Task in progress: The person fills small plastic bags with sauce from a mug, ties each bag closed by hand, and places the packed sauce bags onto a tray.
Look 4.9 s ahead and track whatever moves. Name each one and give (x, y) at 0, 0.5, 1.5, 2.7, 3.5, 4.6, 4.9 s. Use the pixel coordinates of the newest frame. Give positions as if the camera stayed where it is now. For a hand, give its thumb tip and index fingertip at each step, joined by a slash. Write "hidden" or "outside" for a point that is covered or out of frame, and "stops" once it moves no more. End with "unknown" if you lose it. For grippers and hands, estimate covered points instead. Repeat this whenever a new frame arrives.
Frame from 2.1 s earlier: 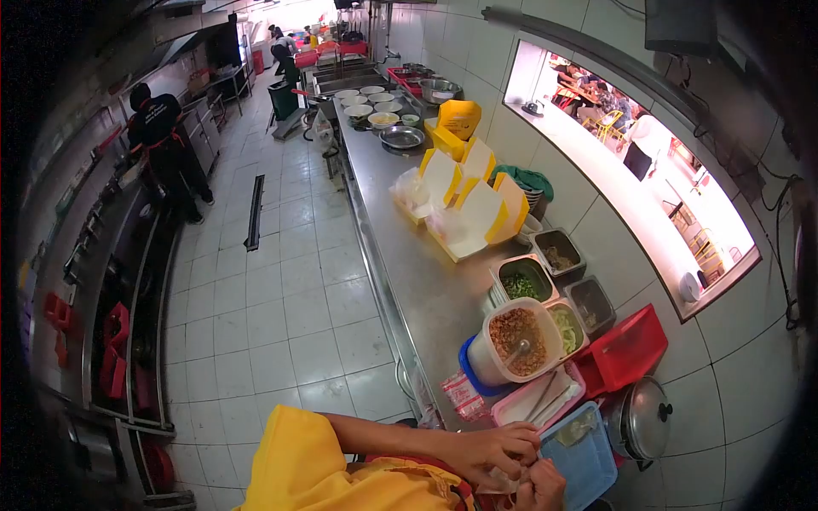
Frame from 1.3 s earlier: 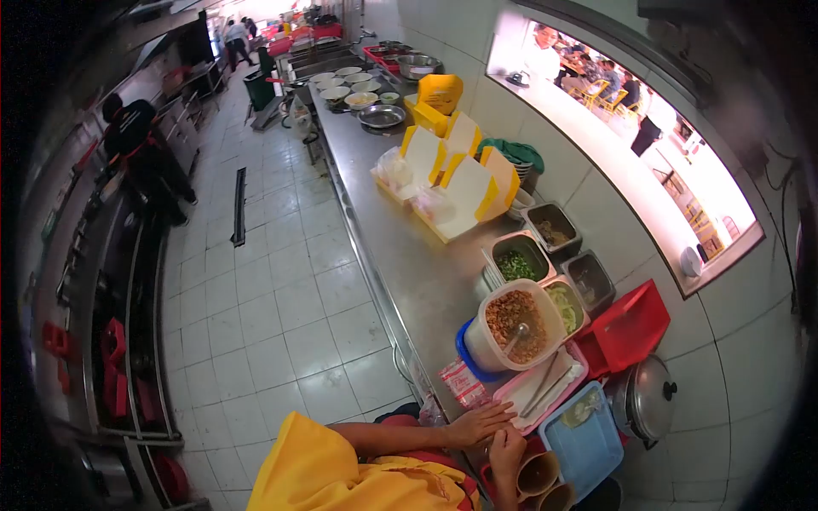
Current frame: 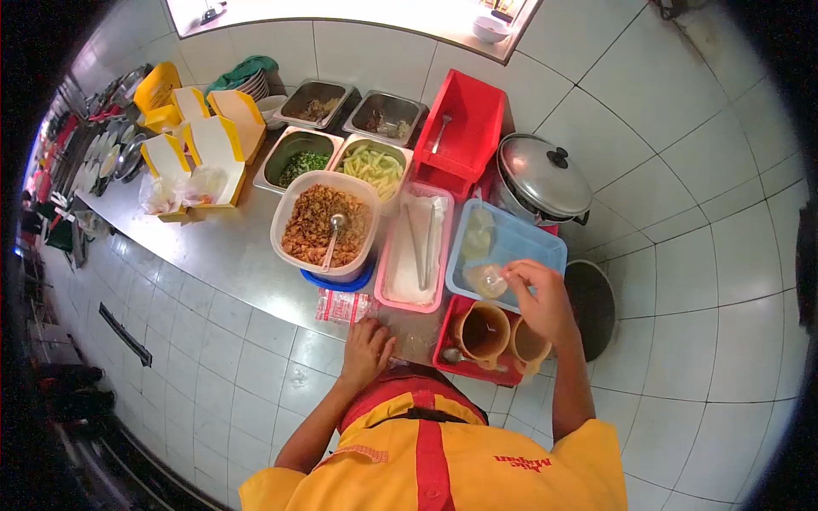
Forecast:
small clear plastic sauce bag: (410, 335) (410, 335) (412, 334) (427, 346) (421, 334) (485, 341) (485, 342)
tan plastic mug of dark sauce: (482, 332) (482, 332) (482, 332) (482, 332) (484, 333) (548, 362) (551, 356)
left hand: (398, 343)/(390, 326) (402, 336)/(400, 329) (409, 336)/(395, 332) (409, 329)/(421, 339) (422, 345)/(421, 335) (500, 333)/(503, 335) (505, 328)/(507, 332)
right hand: (510, 275)/(508, 274) (463, 272)/(468, 259) (440, 339)/(448, 340) (440, 351)/(455, 342) (482, 365)/(488, 361) (555, 377)/(562, 378) (562, 369)/(568, 362)

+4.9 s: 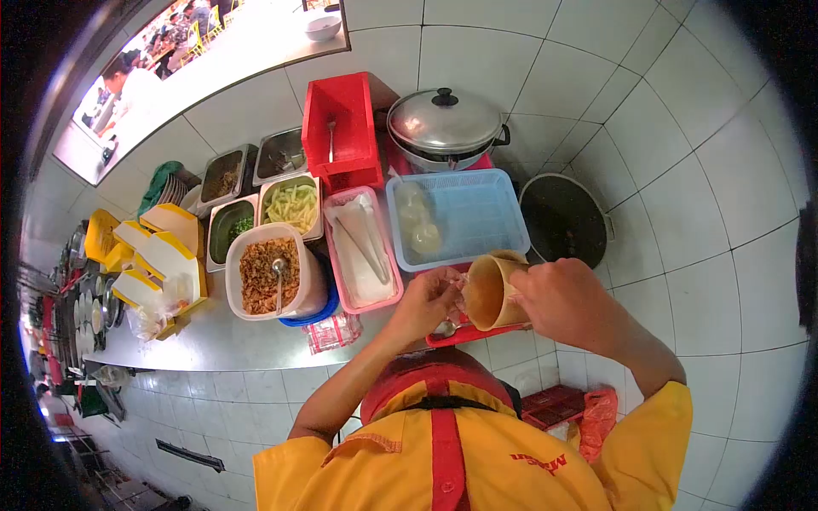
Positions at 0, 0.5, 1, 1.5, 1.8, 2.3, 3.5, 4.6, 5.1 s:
small clear plastic sauce bag: (451, 304) (455, 305) (459, 302) (460, 298) (462, 297) (414, 274) (471, 287) (469, 287) (466, 278)
tan plastic mug of dark sauce: (493, 293) (493, 289) (497, 286) (497, 282) (501, 281) (459, 299) stops
tan plastic mug of lighter brown sauce: (511, 257) (511, 257) (511, 257) (511, 257) (511, 257) (511, 257) (525, 288) (526, 281) (507, 286)
left hand: (458, 283)/(464, 284) (459, 280)/(464, 280) (466, 279)/(468, 275) (464, 276)/(466, 277) (466, 273)/(468, 273) (416, 247)/(420, 242) (473, 264)/(474, 266) (471, 260)/(470, 263) (482, 260)/(479, 260)
right hand: (524, 297)/(528, 287) (523, 296)/(528, 289) (516, 292)/(531, 284) (524, 295)/(529, 282) (519, 293)/(532, 280) (479, 329)/(483, 320) (563, 301)/(565, 302) (565, 296)/(566, 300) (522, 313)/(520, 310)

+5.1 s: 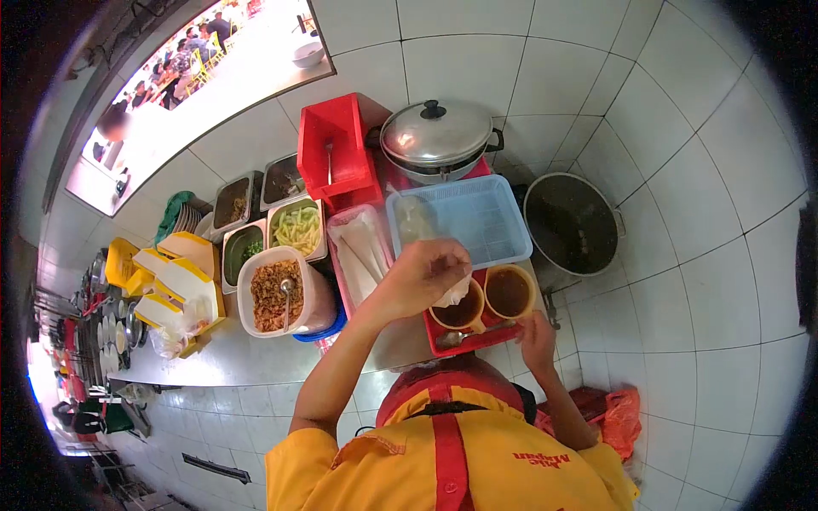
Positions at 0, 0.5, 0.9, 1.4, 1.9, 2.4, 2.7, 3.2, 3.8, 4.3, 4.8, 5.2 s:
small clear plastic sauce bag: (452, 290) (450, 298) (388, 336) (385, 344) (391, 349) (348, 325) (349, 287) (367, 262) (361, 246) (391, 218) (357, 323) (355, 341)
left hand: (467, 271)/(464, 272) (450, 294)/(451, 285) (375, 340)/(370, 330) (376, 347)/(363, 332) (384, 349)/(385, 342) (382, 350)/(363, 293) (377, 283)/(384, 282) (371, 231)/(385, 217) (363, 242)/(368, 231) (386, 153)/(388, 143) (362, 332)/(355, 320) (386, 425)/(381, 407)
right hand: (525, 318)/(524, 316) (457, 289)/(463, 286) (406, 324)/(398, 318) (400, 331)/(397, 333) (404, 336)/(392, 325) (356, 334)/(348, 328) (352, 266)/(351, 259) (382, 236)/(346, 215) (456, 230)/(439, 227) (413, 172)/(392, 157) (402, 318)/(373, 312) (388, 391)/(364, 374)

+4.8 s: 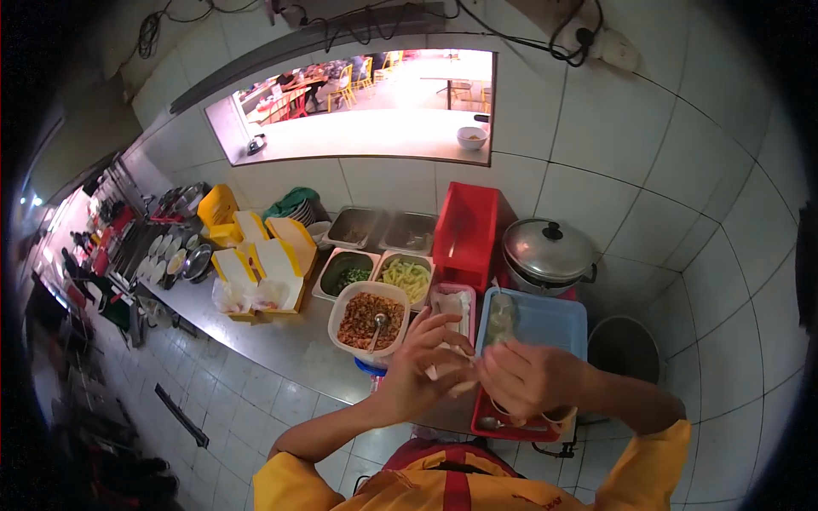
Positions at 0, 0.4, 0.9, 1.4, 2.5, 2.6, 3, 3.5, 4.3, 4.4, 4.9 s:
small clear plastic sauce bag: (470, 367) (461, 379) (450, 393) (438, 407) (444, 404) hidden hidden hidden hidden hidden (538, 348)
left hand: (468, 375)/(470, 364) (475, 438)/(489, 419) (481, 472)/(492, 462) (444, 409)/(446, 395) (441, 397)/(444, 392) (439, 397)/(442, 390) (438, 414)/(438, 403) (446, 411)/(441, 389) (445, 406)/(446, 384) (445, 409)/(446, 386) (477, 299)/(480, 301)
right hand: (503, 376)/(488, 363) (483, 417)/(477, 398) (490, 474)/(483, 473) (448, 406)/(447, 394) (454, 396)/(450, 394) (446, 399)/(447, 395) (443, 407)/(449, 406) (435, 409)/(442, 408) (436, 404)/(441, 405) (436, 408)/(438, 411) (553, 339)/(551, 340)

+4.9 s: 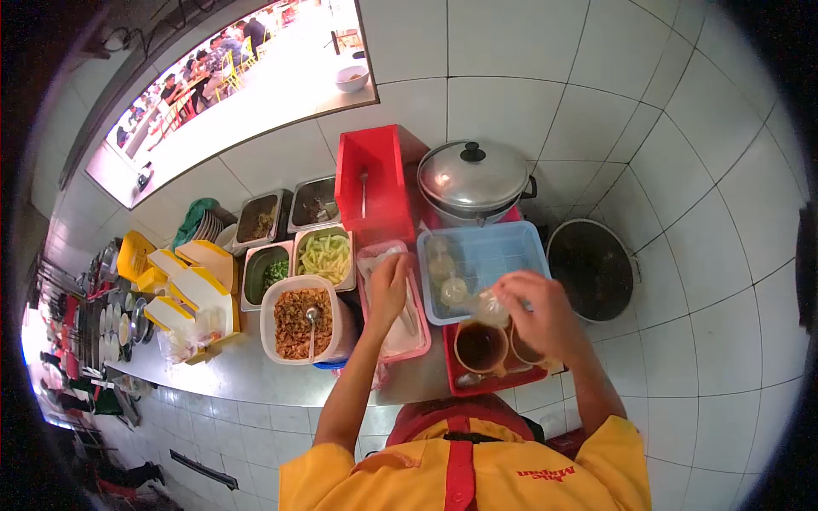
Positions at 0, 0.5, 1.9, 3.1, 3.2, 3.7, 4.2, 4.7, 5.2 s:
small clear plastic sauce bag: (454, 293) (454, 293) (451, 302) (448, 285) (448, 284) (447, 285) (447, 283) (444, 281) (441, 279)
small clear plastic sauce bag: (489, 308) (502, 293) (502, 265) (504, 277) (504, 277) (491, 276) (459, 297) (444, 300) (441, 303)
left hand: (405, 259)/(410, 258) (432, 231)/(427, 231) (436, 310)/(452, 303) (439, 274)/(444, 267) (440, 273)/(444, 265) (441, 272)/(442, 266) (444, 271)/(444, 263) (442, 271)/(441, 264) (440, 280)/(444, 272)
right hand: (505, 294)/(504, 294) (504, 291)/(512, 289) (440, 258)/(438, 254) (502, 252)/(517, 252) (501, 258)/(515, 260) (493, 276)/(497, 276) (464, 288)/(470, 292) (453, 295)/(457, 297) (449, 296)/(452, 295)

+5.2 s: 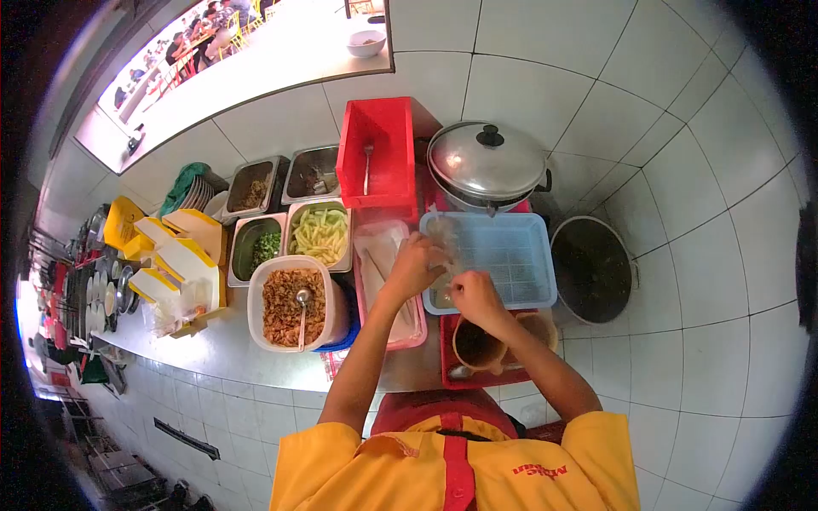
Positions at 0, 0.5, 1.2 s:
left hand: (442, 270)/(448, 262) (438, 267)/(443, 252) (399, 399)/(400, 396)
right hand: (450, 287)/(454, 287) (459, 283)/(458, 276) (467, 277)/(449, 266)

